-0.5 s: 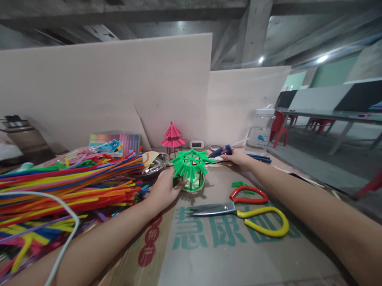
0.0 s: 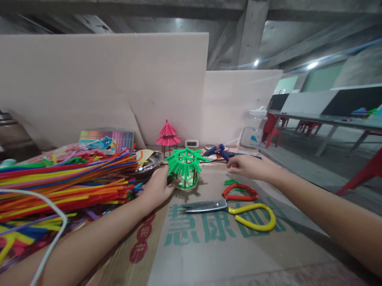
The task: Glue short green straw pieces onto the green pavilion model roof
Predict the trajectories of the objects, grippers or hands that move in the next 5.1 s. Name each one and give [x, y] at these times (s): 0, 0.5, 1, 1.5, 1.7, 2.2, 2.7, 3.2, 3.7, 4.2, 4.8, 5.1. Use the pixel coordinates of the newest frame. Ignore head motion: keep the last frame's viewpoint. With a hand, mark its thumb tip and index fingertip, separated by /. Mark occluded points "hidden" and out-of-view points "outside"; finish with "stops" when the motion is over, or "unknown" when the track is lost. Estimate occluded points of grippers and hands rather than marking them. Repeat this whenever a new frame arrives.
short green straw piece: hidden [225, 164] [210, 188] stops
left hand: [180, 178]/[180, 172] [181, 179]/[178, 173] [181, 179]/[179, 174] [180, 182]/[179, 175] [180, 182]/[178, 178] [177, 183]/[178, 180] [178, 184]/[178, 183] [179, 184]/[180, 180] stops
right hand: [230, 171]/[228, 171] [232, 165]/[231, 169] [228, 162]/[230, 167] [203, 181]/[207, 188] [204, 183]/[208, 193] [203, 187]/[206, 195] [201, 188]/[203, 194] [202, 189]/[200, 174] [200, 190]/[201, 178] [201, 193]/[199, 180] [203, 192]/[201, 181] [203, 189]/[200, 180]

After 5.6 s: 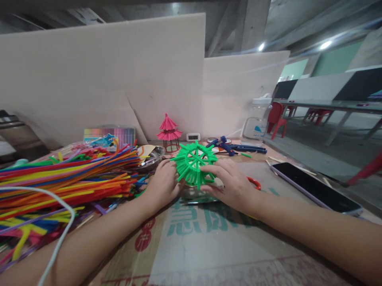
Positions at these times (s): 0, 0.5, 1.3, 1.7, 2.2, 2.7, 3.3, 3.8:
right hand: [202, 186]/[201, 171] [202, 183]/[201, 171] [203, 182]/[201, 169] [206, 182]/[203, 177] [206, 182]/[202, 173] [221, 157]/[224, 160] [221, 156]/[224, 162] [214, 166]/[206, 162]

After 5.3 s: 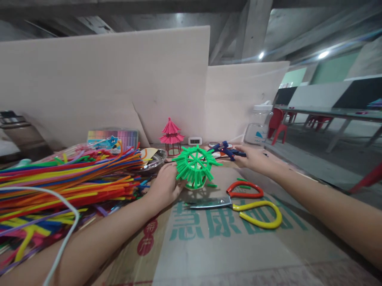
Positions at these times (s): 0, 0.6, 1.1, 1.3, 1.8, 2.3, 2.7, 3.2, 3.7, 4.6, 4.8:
green pavilion model: [195, 166] [194, 166] [188, 161] stops
blue hot glue gun: [220, 147] [224, 142] [237, 166] [236, 176] [234, 178] stops
left hand: [185, 181]/[185, 172] [185, 180]/[186, 173] [181, 174]/[177, 172] stops
right hand: [234, 156]/[230, 150] [228, 150]/[228, 145] [230, 170]/[228, 171] [228, 182]/[228, 183] [225, 185]/[228, 179] [224, 186]/[224, 179] [224, 185]/[223, 179] [224, 187]/[223, 179] [224, 187]/[223, 178] [226, 186]/[226, 183] [226, 185]/[225, 180]

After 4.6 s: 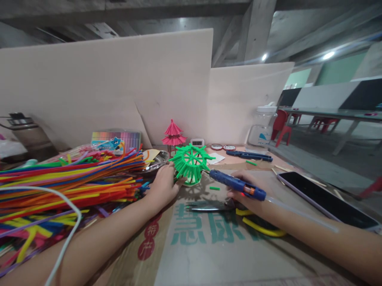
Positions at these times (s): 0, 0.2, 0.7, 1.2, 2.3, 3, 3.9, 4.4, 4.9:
blue hot glue gun: [237, 184] [237, 183] [238, 183] [238, 184] [235, 183] [236, 183] [230, 148] [222, 149] [223, 149]
right hand: [229, 189]/[229, 186] [229, 188]/[228, 183] [230, 188]/[230, 179] [228, 190]/[228, 181] [227, 189]/[227, 181] [227, 190]/[227, 183] [225, 154]/[227, 156] [223, 157]/[226, 155] [218, 190]/[219, 188]

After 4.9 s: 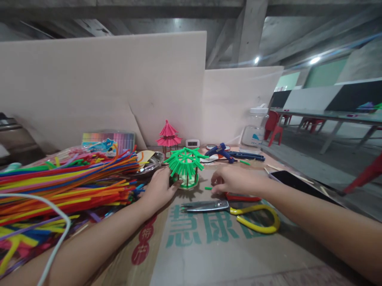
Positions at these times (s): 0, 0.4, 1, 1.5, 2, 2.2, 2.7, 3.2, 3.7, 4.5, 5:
short green straw piece: [209, 188] [223, 162] [221, 142] [208, 162] [205, 170] [204, 170] [204, 172] [202, 173] [203, 174] [203, 174] hidden
left hand: [182, 179]/[178, 173] [181, 179]/[178, 175] [183, 180]/[180, 175] [182, 181]/[179, 176] [183, 182]/[178, 181] [183, 182]/[178, 181] [183, 182]/[178, 181] [185, 184]/[181, 180] [185, 185]/[183, 180] [185, 185]/[183, 178] [183, 181]/[183, 176]
right hand: [213, 190]/[214, 189] [226, 168]/[226, 170] [224, 147]/[223, 154] [213, 165]/[218, 174] [210, 177]/[216, 184] [210, 176]/[216, 183] [207, 180]/[214, 181] [208, 183]/[200, 170] [207, 184]/[201, 172] [206, 176]/[203, 160] [218, 154]/[224, 160]

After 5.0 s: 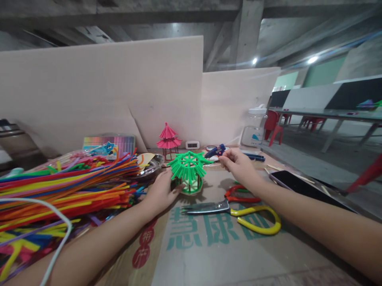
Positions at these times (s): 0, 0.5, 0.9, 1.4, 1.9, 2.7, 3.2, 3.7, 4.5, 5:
blue hot glue gun: [217, 151] [217, 151] [217, 151] [217, 151] [217, 151] [218, 151] [237, 146] [234, 183] [230, 188] [230, 188]
right hand: [218, 156]/[224, 162] [206, 184]/[198, 172] [205, 183]/[201, 175] [206, 182]/[200, 176] [207, 178]/[203, 167] [222, 160]/[223, 156] [229, 155]/[228, 160] [223, 190]/[229, 194] [223, 192]/[226, 191] [221, 194]/[224, 190]

